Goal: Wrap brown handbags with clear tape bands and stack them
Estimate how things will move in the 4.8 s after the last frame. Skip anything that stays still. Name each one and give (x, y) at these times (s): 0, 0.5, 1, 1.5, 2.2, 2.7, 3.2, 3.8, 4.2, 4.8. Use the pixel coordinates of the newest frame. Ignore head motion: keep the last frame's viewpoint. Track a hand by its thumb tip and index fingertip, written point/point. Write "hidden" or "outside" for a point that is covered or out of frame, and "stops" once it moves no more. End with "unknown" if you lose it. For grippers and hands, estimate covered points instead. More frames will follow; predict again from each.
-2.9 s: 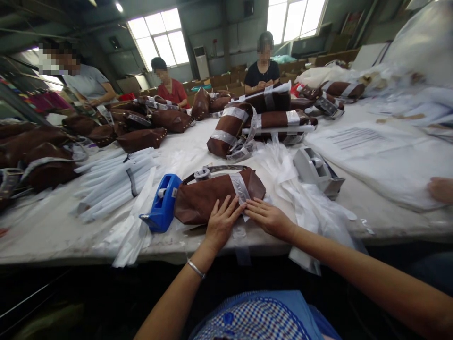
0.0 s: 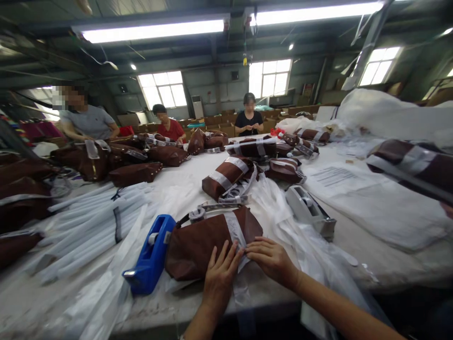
translucent plastic strip: (235, 231) (234, 231) (234, 234) (234, 233) (241, 241) (237, 233) (234, 235) (236, 241) (244, 240) (239, 232)
left hand: (234, 265)/(243, 250) (232, 266)/(244, 252) (228, 268)/(243, 252) (229, 267)/(243, 252) (231, 266)/(243, 251) (227, 266)/(242, 250) (220, 268)/(237, 252) (227, 267)/(238, 253) stops
right hand: (255, 258)/(246, 260) (260, 284)/(249, 275) (257, 311)/(242, 312) (258, 271)/(248, 255) (232, 228)/(226, 216) (273, 334)/(248, 304) (272, 310)/(260, 309) (210, 225)/(210, 221) (225, 219)/(225, 220) (264, 256)/(242, 239)

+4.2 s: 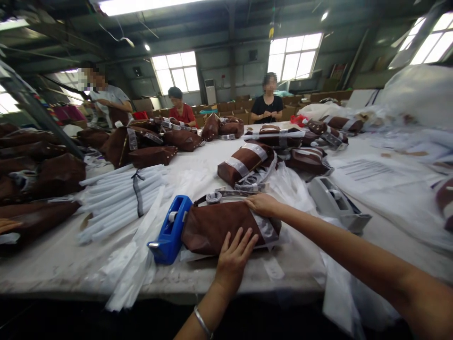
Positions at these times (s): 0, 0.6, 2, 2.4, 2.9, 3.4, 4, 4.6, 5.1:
right hand: (243, 203)/(242, 205) (285, 243)/(264, 224) (279, 268)/(266, 265) (300, 303)/(271, 276) (289, 291)/(272, 289) (292, 298)/(275, 295) (256, 221)/(253, 221) (255, 213)/(256, 210) (340, 202)/(341, 198)

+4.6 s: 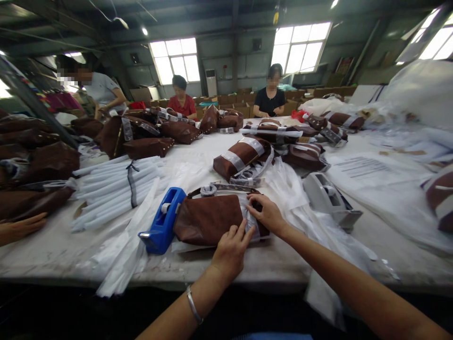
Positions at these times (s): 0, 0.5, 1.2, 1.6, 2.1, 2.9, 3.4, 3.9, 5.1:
brown leather handbag: (218, 219) (218, 219) (218, 219) (218, 219) (218, 219) (218, 219) (218, 219) (220, 216) (219, 201)
translucent plastic strip: (248, 215) (256, 214) (264, 218) (271, 204) (258, 192) (241, 198) (240, 199) (253, 165) (253, 165)
left hand: (238, 247)/(253, 227) (234, 246)/(253, 225) (233, 246)/(252, 224) (234, 244)/(253, 223) (234, 244)/(251, 223) (236, 242)/(250, 223) (239, 244)/(250, 225) (199, 245)/(211, 230) (204, 233)/(204, 215)
right hand: (247, 206)/(249, 203) (332, 197)/(334, 194) (372, 209)/(368, 208) (361, 225)/(356, 230) (342, 220)/(329, 221) (244, 203)/(246, 197) (240, 211)/(233, 198) (246, 216)/(239, 205) (284, 232)/(280, 218)

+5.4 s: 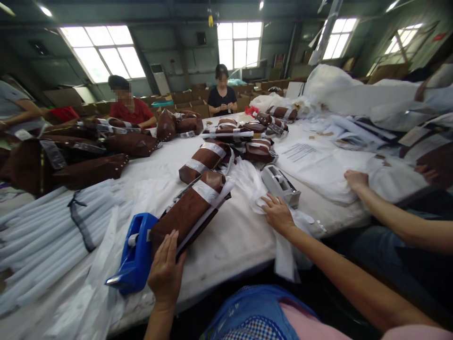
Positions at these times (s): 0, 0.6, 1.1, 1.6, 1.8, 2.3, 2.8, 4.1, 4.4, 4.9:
brown leather handbag: (190, 212) (189, 210) (189, 208) (189, 207) (186, 205) (158, 186) (178, 180) (213, 224) (218, 221) (218, 221)
translucent plastic strip: (260, 200) (242, 243) (228, 248) (229, 247) (221, 250) (198, 246) (203, 251) (214, 274) (195, 204) (184, 207)
left hand: (181, 247)/(175, 232) (181, 246)/(174, 230) (180, 244)/(172, 228) (179, 243)/(170, 227) (175, 242)/(165, 226) (154, 227)/(133, 221) (165, 221)/(152, 208) (199, 259)/(207, 247) stops
right hand: (265, 213)/(259, 210) (218, 278)/(213, 285) (200, 302)/(206, 318) (260, 218)/(263, 220) (244, 214)/(242, 214) (198, 211)/(197, 216) (200, 224)/(195, 212) (194, 202)/(195, 199) (195, 210)/(199, 208) (187, 211)/(192, 209)

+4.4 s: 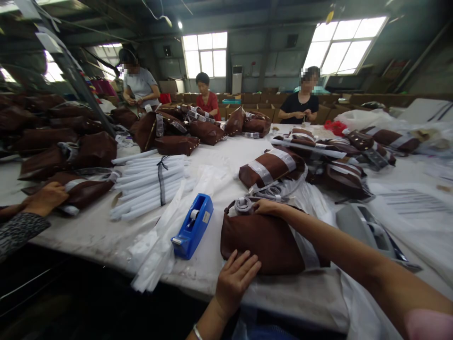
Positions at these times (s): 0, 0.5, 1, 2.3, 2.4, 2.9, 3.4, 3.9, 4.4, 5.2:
translucent plastic strip: (249, 208) (246, 207) (244, 206) (257, 253) (257, 253) (255, 244) (256, 249) (258, 252) (260, 247) (258, 248)
left hand: (250, 270)/(262, 264) (250, 271)/(261, 264) (253, 272)/(264, 264) (254, 274)/(261, 263) (253, 274)/(260, 262) (246, 269)/(263, 261) (246, 270)/(264, 261) (254, 272)/(266, 262) (253, 276)/(265, 268) (255, 282)/(261, 277)
right hand: (248, 213)/(252, 214) (250, 214)/(250, 212) (243, 204)/(240, 191) (266, 266)/(254, 261) (266, 271)/(254, 265) (284, 313)/(266, 301) (278, 323)/(261, 316) outside outside/(270, 333) (263, 242)/(257, 243)

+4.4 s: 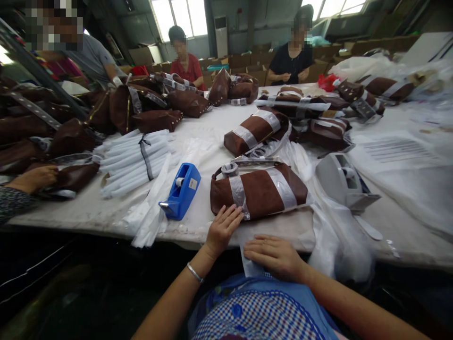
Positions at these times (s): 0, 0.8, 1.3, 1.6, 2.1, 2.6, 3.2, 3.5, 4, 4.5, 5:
left hand: (235, 223)/(244, 215) (236, 227)/(242, 222) (238, 221)/(242, 207) (239, 216)/(242, 202) (238, 218)/(247, 205) (239, 217)/(244, 202) (239, 216)/(243, 201) (239, 216)/(243, 200) (236, 214)/(233, 196) (236, 215)/(234, 201) (237, 215)/(234, 201)
right hand: (257, 260)/(244, 255) (242, 194)/(237, 196) (236, 188)/(240, 184) (268, 182)/(266, 175) (358, 179)/(354, 187) (382, 174)/(371, 180) (370, 209)/(362, 212) (392, 222)/(380, 218) (302, 218)/(294, 218) (237, 193)/(240, 191) (234, 165)/(238, 162)

